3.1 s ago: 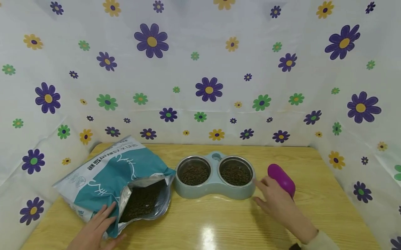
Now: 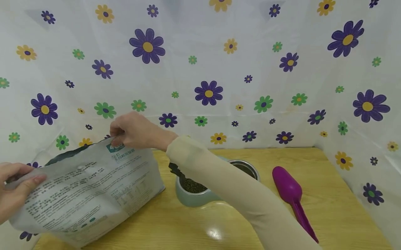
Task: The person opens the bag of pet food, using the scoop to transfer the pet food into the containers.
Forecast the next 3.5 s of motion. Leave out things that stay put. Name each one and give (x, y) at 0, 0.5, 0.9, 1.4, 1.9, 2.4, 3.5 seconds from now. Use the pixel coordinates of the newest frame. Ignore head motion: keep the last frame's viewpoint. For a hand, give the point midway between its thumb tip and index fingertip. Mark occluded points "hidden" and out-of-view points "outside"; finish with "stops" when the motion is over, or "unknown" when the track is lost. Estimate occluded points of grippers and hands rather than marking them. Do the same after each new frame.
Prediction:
left hand: (45, 171) (66, 169) (58, 168) (71, 166) (72, 168) (79, 166) (48, 152)
right hand: (114, 144) (116, 141) (120, 139) (109, 149) (111, 148) (108, 151) (113, 128)

